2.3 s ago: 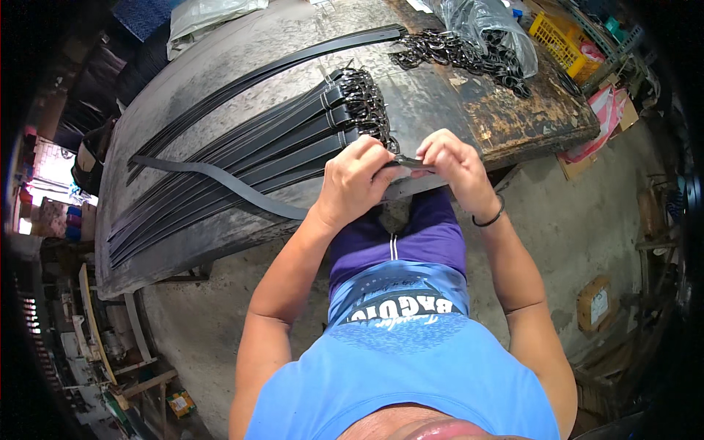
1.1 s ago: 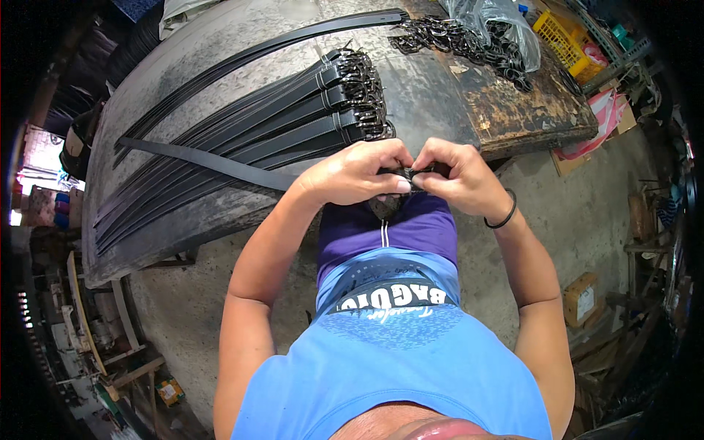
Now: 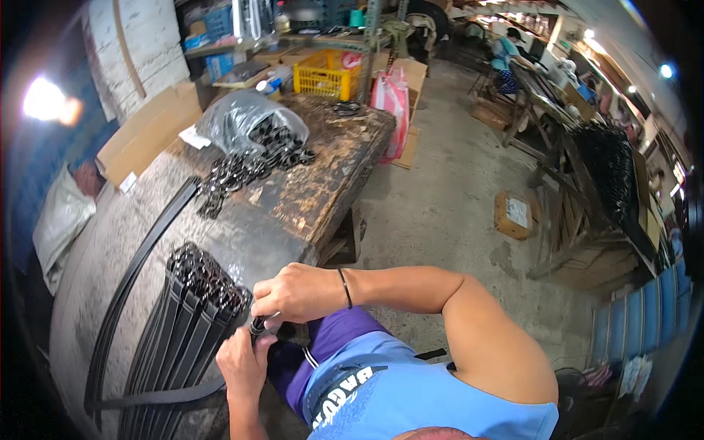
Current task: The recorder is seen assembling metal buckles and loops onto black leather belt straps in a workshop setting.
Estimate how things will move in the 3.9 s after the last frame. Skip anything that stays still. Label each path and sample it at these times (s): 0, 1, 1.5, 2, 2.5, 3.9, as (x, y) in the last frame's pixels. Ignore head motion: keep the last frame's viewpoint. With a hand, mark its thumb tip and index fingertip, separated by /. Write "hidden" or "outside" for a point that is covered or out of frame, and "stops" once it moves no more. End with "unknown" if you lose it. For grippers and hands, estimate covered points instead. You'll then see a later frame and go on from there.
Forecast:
black leather belt with buckle: (179, 395) (124, 344) (145, 357) (144, 335) hidden hidden
black leather belt strap: hidden hidden hidden (116, 293) (132, 266) (182, 378)
right hand: (276, 324)/(262, 315) (181, 206)/(184, 200) (181, 240)/(184, 236) (235, 204)/(237, 196) (288, 185)/(289, 185) (245, 277)/(233, 277)

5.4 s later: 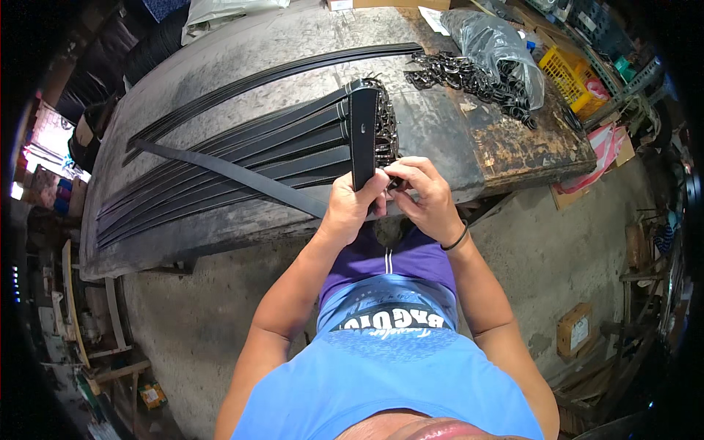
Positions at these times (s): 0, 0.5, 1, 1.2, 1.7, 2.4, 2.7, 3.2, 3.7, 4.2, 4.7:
black leather belt strap: (269, 188) (278, 196) (278, 197) (277, 195) (266, 188) (269, 207) (270, 208) (275, 209) (281, 211) stops
black belt keeper loop: (396, 181) (439, 132) (390, 191) (371, 197) (349, 203) (377, 205) (377, 199) hidden hidden hidden hidden
metal belt buckle: hidden hidden hidden hidden hidden (425, 181) (424, 188) (455, 171) (451, 198) (437, 175) (436, 176)
left hand: (384, 176)/(386, 182) (397, 193)/(403, 202) (391, 194)/(392, 173) (371, 198)/(376, 185) (341, 196)/(345, 200) (407, 203)/(412, 196) (404, 196)/(403, 200) (403, 191)/(411, 190) (421, 200)/(426, 197) (420, 208)/(432, 191) (417, 201)/(419, 183)
right hand: (398, 195)/(390, 169) (446, 138)/(437, 127) (402, 185)/(397, 185) (451, 112)/(448, 110) (453, 91)/(456, 93) (427, 167)/(414, 160) (428, 178)/(417, 172) (446, 168)/(442, 165) (442, 181)/(437, 185) (438, 175)/(439, 167) (436, 182)/(438, 182)

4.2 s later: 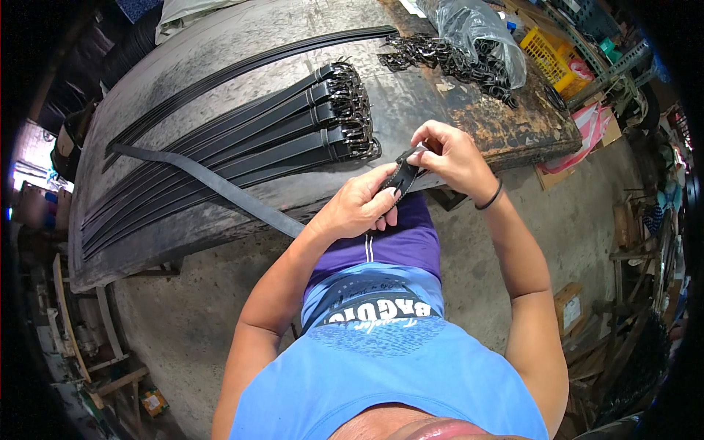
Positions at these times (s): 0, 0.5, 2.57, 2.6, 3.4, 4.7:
black leather belt strap: (253, 203) (252, 207) (251, 199) (250, 201) (242, 197) (189, 105)
metal belt buckle: (412, 157) (409, 163) (432, 195) (430, 195) (413, 183) hidden
left hand: (396, 192)/(408, 175) (393, 186)/(395, 167) (404, 221)/(398, 190) (402, 222)/(396, 188) (401, 210)/(406, 170) (76, 191)/(66, 177)
right hand: (413, 158)/(414, 149) (410, 164)/(414, 165) (426, 199)/(430, 191) (427, 197)/(431, 190) (422, 185)/(424, 179) (379, 48)/(382, 46)

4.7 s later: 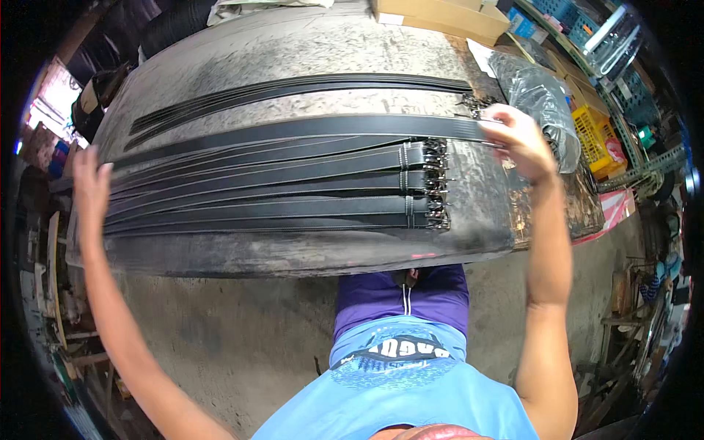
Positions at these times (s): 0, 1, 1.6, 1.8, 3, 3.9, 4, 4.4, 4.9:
black leather belt strap: (286, 129) (329, 73) hidden hidden hidden hidden hidden hidden hidden
black leather belt strap: hidden (314, 95) (363, 59) (346, 131) (282, 236) (337, 225) (336, 226) (344, 230) (340, 231)
left hand: (103, 163)/(93, 143) (421, 187)/(437, 164) (375, 113)/(376, 73) (370, 168)/(398, 144) (418, 267)/(411, 264) (457, 254)/(455, 241) (452, 258)/(450, 250) (453, 266)/(451, 263) (447, 263)/(447, 260)
right hand: (485, 126)/(485, 123) (468, 94)/(466, 85) (455, 87)/(448, 78) (444, 194)/(449, 183) (560, 196)/(564, 198) (461, 258)/(467, 250) (461, 259)/(468, 229) (457, 254)/(458, 240) (461, 252)/(462, 239)

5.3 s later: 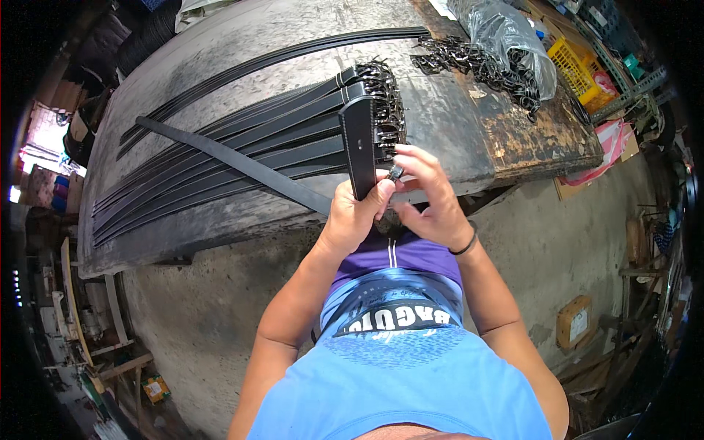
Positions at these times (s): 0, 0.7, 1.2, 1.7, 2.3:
black leather belt strap: (273, 179) (267, 195) (328, 206) (324, 186) (311, 177)
black belt keeper loop: (395, 173) (448, 124) (477, 114) (435, 163) (404, 173)
left hand: (390, 185)/(397, 185) (397, 201)/(405, 195) (406, 208)/(408, 201) (411, 209)/(372, 162) (402, 202)/(378, 174)
right hand: (398, 200)/(401, 161) (453, 134)/(447, 115) (483, 125)/(473, 106) (430, 167)/(438, 146) (414, 164)/(417, 145)

